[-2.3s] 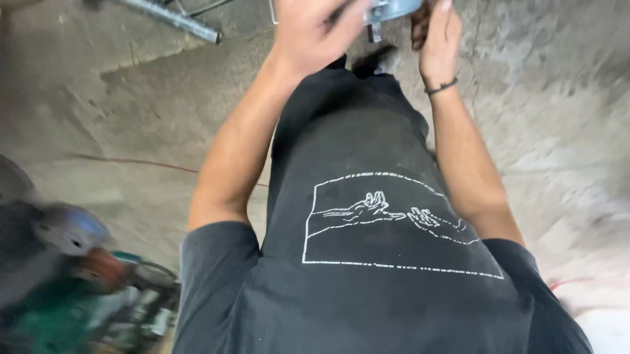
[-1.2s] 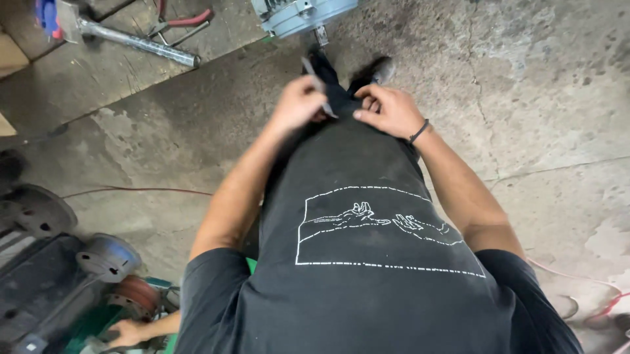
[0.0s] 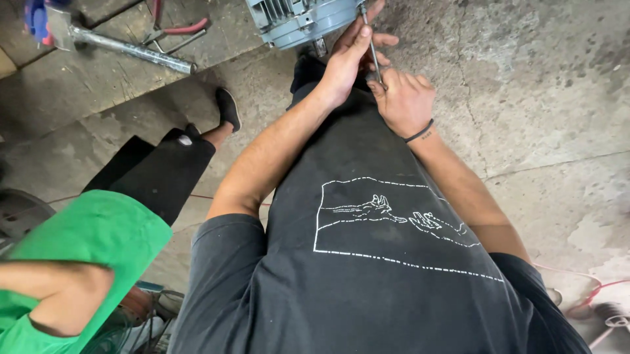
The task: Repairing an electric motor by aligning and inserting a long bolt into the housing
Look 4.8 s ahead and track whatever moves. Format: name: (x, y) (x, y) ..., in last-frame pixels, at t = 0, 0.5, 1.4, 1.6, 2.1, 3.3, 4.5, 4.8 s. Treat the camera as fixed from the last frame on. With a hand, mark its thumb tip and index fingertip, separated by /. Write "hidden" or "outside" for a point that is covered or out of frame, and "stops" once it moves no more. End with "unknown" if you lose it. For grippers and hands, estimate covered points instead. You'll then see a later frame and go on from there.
long silver hex key: (372, 47) (370, 51) (357, 46) (356, 48) (360, 47) (356, 45) (361, 49) (363, 52)
left hand: (368, 31)/(379, 7) (366, 31)/(381, 23) (361, 50)/(374, 61) (360, 53)/(376, 60) (359, 49)/(374, 60) (360, 46)/(380, 50) (363, 46)/(379, 56) (364, 47)/(380, 58)
right hand: (370, 83)/(387, 86) (376, 80)/(371, 83) (368, 79)/(350, 91) (369, 77)/(364, 79) (360, 73)/(364, 92) (373, 71)/(358, 88) (377, 73)/(356, 88) (375, 72)/(369, 73)

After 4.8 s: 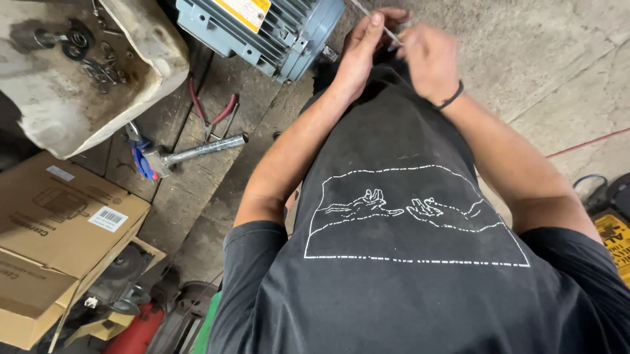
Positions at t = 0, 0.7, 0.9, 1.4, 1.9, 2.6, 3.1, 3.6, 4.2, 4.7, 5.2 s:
blue-gray electric motor: (260, 28) (260, 28) (260, 28) (260, 28) (260, 28) (260, 28) (260, 28) (260, 28) (260, 28) (260, 28) (202, 33)
long silver hex key: (380, 24) (382, 16) (395, 19) (389, 15) (379, 13) (393, 13) (386, 17) (394, 17) (388, 6) (261, 103) (197, 97)
left hand: (379, 18)/(401, 15) (382, 13)/(405, 9) (377, 10)/(399, 9) (378, 11)/(399, 8) (384, 13)/(408, 7) (391, 1)/outside (381, 4)/(404, 3) outside (409, 14)/(431, 10) (259, 105)/(252, 100) (210, 62)/(174, 18)
right hand: (404, 33)/(398, 38) (409, 27)/(395, 75) (395, 48)/(403, 44) (408, 19)/(406, 42) (407, 24)/(404, 71) outside/(404, 40) (399, 46)/(422, 35) (412, 40)/(410, 32) (420, 18)/(417, 35) (376, 31)/(382, 30) (285, 69)/outside

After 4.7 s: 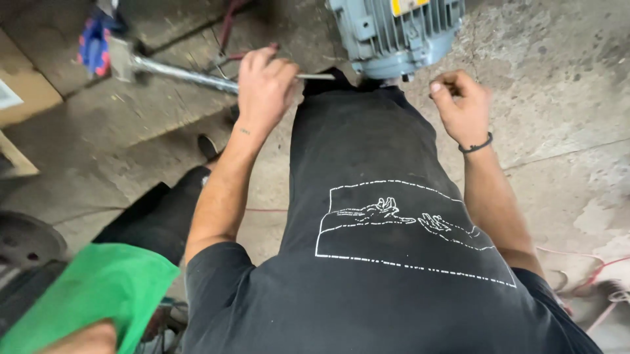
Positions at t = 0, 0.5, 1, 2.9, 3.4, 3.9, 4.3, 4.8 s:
blue-gray electric motor: (396, 31) (383, 9) outside hidden hidden hidden outside outside
long silver hex key: (303, 77) (242, 31) stops
left hand: (303, 77)/(300, 69) (305, 13)/outside (334, 33)/outside unknown
right hand: (437, 83)/(439, 85) (386, 73)/(454, 27) (374, 59)/outside unknown

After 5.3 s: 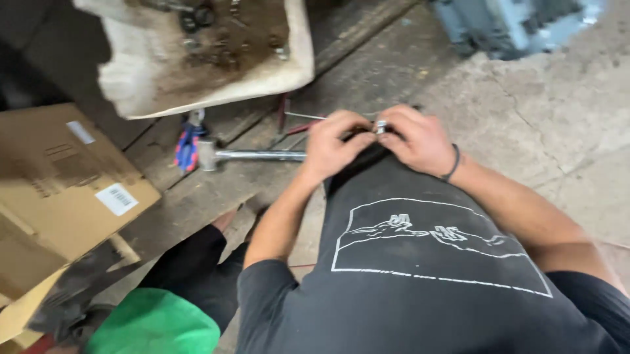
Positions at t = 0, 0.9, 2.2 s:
silver bolt: (380, 127) (452, 130) (471, 133)
left hand: (376, 135)/(373, 127) (450, 133)/(449, 124) (420, 103)/(421, 101)
right hand: (378, 135)/(377, 125) (466, 128)/(452, 141) (473, 138)/(478, 134)

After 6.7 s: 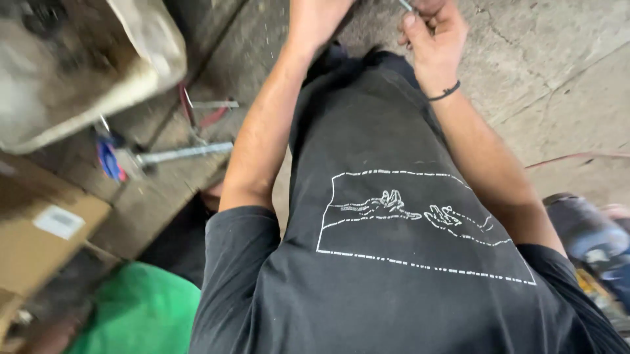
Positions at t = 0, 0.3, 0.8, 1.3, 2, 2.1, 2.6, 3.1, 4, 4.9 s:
silver bolt: (407, 6) (402, 7) (396, 7) stops
right hand: (410, 15)/(420, 15) (404, 16)/(413, 17) (399, 7)/(400, 12) (397, 6)/(390, 10) (403, 8)/(383, 15) (398, 7)/(381, 17) (397, 4)/(381, 15) (400, 2)/(376, 27) (400, 4)/(378, 23) (406, 1)/(386, 19)

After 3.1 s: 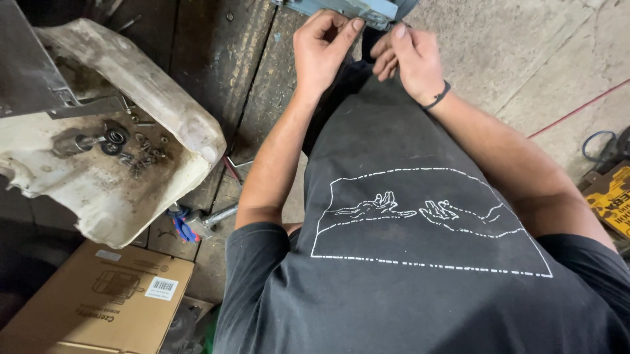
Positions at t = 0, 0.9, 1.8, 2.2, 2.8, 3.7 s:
right hand: (395, 28)/(377, 52) (395, 30)/(378, 48) (400, 23)/(385, 43) (390, 32)/(391, 40) (386, 33)/(380, 40) (396, 17)/(382, 41)

